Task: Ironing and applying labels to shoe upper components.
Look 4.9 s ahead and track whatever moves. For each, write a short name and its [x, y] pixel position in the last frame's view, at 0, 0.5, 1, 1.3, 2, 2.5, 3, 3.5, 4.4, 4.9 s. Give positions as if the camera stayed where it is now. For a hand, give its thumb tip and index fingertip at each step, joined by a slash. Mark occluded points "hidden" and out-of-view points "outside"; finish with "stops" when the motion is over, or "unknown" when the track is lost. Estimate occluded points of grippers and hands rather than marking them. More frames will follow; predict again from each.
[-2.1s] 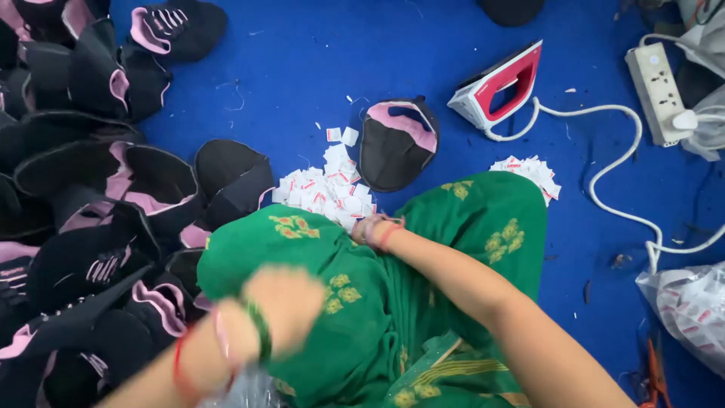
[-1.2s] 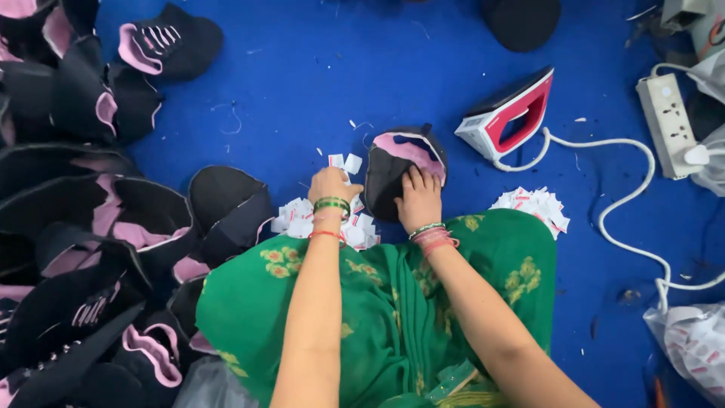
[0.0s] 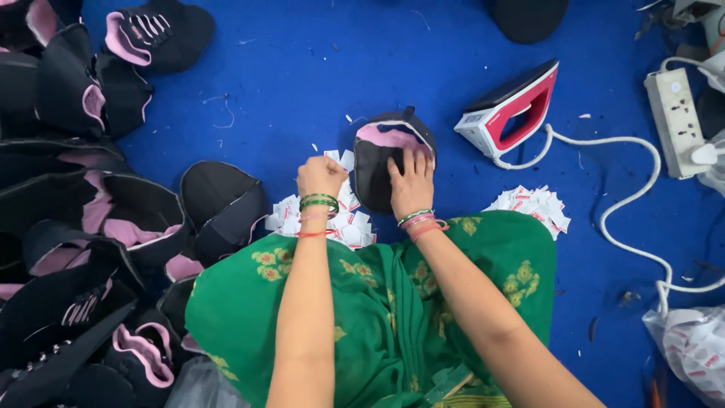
black shoe upper with pink lining: [391, 161] [398, 163] [395, 165] [395, 162] [398, 147] [393, 148] [402, 150] [407, 145] [412, 145] [418, 151]
red and white iron: [512, 112] [512, 112] [512, 112] [512, 112] [512, 112] [512, 112] [519, 119] [501, 152] [461, 159] [436, 167]
left hand: [345, 171]/[343, 170] [394, 138]/[396, 136] [388, 143]/[392, 136] [389, 164]/[393, 143] [387, 157]/[392, 132] [388, 161]/[392, 135] [392, 160]/[396, 137] [395, 158]/[398, 134] [397, 162]/[402, 140] [400, 173]/[386, 139]
right hand: [395, 178]/[391, 158] [394, 184]/[403, 157] [391, 185]/[398, 149] [397, 177]/[400, 150] [401, 172]/[402, 133] [419, 149]/[416, 125] [523, 130]/[548, 131] [479, 136]/[487, 101] [419, 152]/[427, 130] [413, 152]/[421, 128]

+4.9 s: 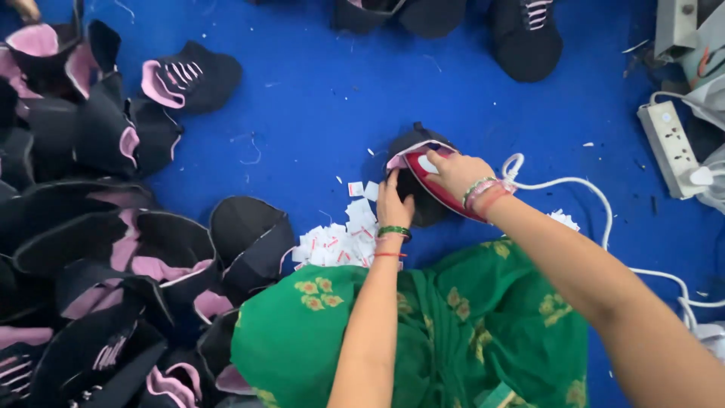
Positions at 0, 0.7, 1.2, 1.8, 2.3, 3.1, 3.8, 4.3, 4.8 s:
black shoe upper with pink lining: [418, 177] [414, 165] [418, 163] [417, 159] [415, 160] [416, 163] [412, 155] hidden hidden
red and white iron: [451, 181] [459, 171] [461, 168] [449, 165] [445, 168] [468, 175] [490, 164] [493, 148] [493, 135]
left hand: [408, 194]/[395, 164] [396, 187]/[395, 159] [402, 186]/[397, 158] [406, 184]/[398, 156] [406, 186]/[397, 157] [406, 184]/[395, 157] [393, 168]/[390, 148] outside [454, 185]/[463, 166]
right hand: [423, 172]/[428, 152] [430, 166]/[439, 145] [430, 155]/[438, 136] [426, 144]/[436, 126] [421, 155]/[429, 136] [440, 172]/[444, 149] [466, 159]/[468, 131] [532, 130]/[526, 133] [525, 131]/[534, 139]

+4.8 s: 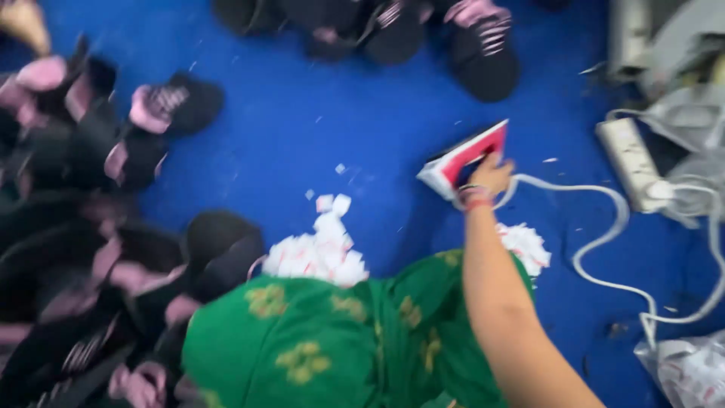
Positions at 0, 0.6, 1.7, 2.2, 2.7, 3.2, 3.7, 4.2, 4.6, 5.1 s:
black shoe upper with pink lining: [223, 249] [218, 268] [380, 217] [380, 214] [379, 214] [373, 224] [373, 224] stops
small white label: hidden hidden hidden hidden hidden hidden hidden hidden [364, 220] [373, 205]
left hand: [346, 214]/[356, 197] [243, 271]/[230, 260] [336, 217]/[340, 212] [312, 216]/[321, 208] [317, 216]/[312, 202] [268, 218]/[269, 211] [350, 212]/[356, 206] [310, 207]/[315, 199] [353, 212]/[358, 208] [369, 201]/[374, 197]
right hand: [494, 157]/[507, 164] [440, 193]/[441, 189] [389, 223]/[417, 201] [383, 240]/[389, 200] [379, 242]/[382, 205] [380, 238]/[389, 203] [381, 238]/[372, 211] [378, 233]/[363, 209] [377, 234]/[366, 214] [378, 236]/[368, 216]

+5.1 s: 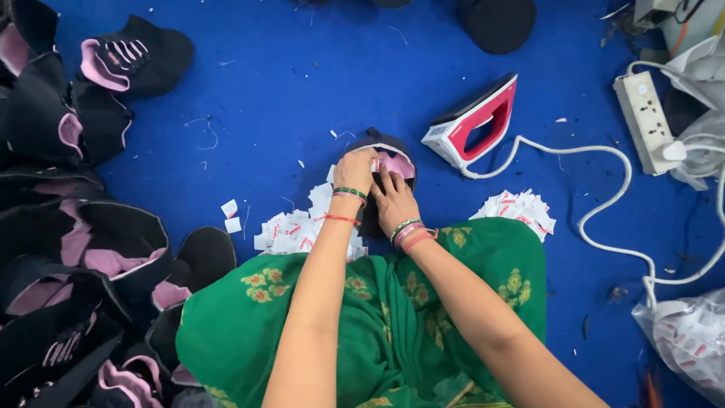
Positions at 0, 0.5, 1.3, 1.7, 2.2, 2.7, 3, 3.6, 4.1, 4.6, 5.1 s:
left hand: [371, 161]/[377, 156] [373, 162]/[375, 160] [365, 161]/[365, 160] [354, 171]/[361, 159] [357, 184]/[363, 159] [353, 184]/[355, 161] [359, 171]/[357, 167] [363, 165]/[358, 168] [368, 166]/[364, 164] [365, 172]/[362, 176] [363, 170]/[361, 175]
right hand: [380, 201]/[370, 178] [387, 202]/[375, 168] [392, 188]/[379, 161] [387, 191]/[372, 164] [384, 183]/[370, 157] [384, 184]/[370, 156] [387, 184]/[375, 157] [387, 183]/[379, 159] [387, 186]/[379, 160] stops

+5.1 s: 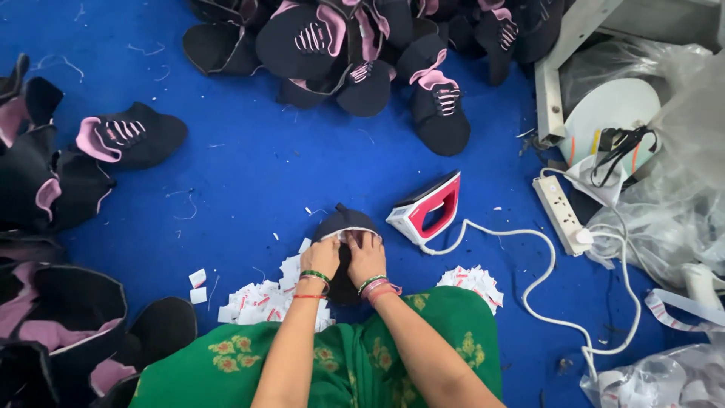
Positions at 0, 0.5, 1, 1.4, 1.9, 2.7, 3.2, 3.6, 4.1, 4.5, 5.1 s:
left hand: [336, 240]/[333, 245] [331, 246]/[331, 234] [334, 252]/[338, 239] stops
right hand: [354, 255]/[348, 232] [360, 247]/[347, 228] [361, 249]/[346, 229] [354, 249]/[345, 230] [347, 253]/[347, 231] [350, 249]/[352, 231] [349, 248]/[350, 232] [354, 246]/[347, 232] [357, 235]/[356, 229] [351, 238]/[348, 233] [353, 248]/[346, 239]

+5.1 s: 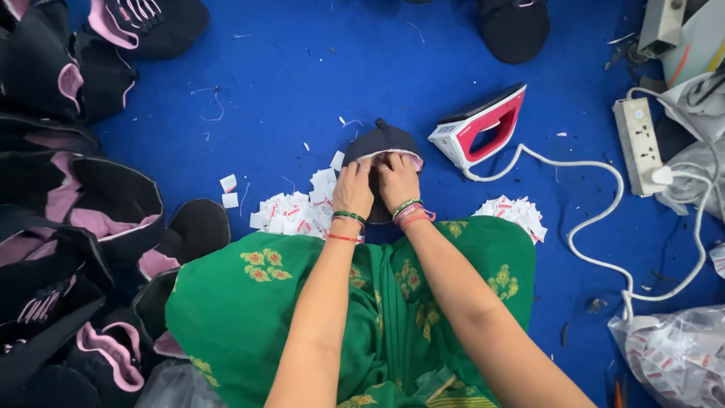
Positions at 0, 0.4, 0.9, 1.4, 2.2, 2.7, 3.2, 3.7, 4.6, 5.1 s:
black shoe upper with pink lining: [381, 170] [379, 169] [385, 163] [390, 161] [388, 158] stops
red and white iron: [483, 128] [483, 128] [483, 128] [483, 128] [482, 163] [425, 162] stops
left hand: [364, 179]/[367, 157] [366, 177]/[368, 161] [371, 170]/[370, 158] [373, 168]/[376, 153] [377, 162]/[377, 146] [377, 165]/[377, 147] [377, 162]/[377, 145] [379, 163]/[379, 153] [375, 177]/[381, 161] [370, 173]/[381, 165]
right hand: [382, 172]/[376, 160] [388, 160]/[383, 151] [390, 158]/[388, 148] [513, 138]/[524, 135] [455, 160]/[455, 126] [395, 155]/[401, 129] [397, 158]/[403, 133] [397, 156]/[399, 127] [401, 153]/[404, 127] [407, 164]/[404, 138]

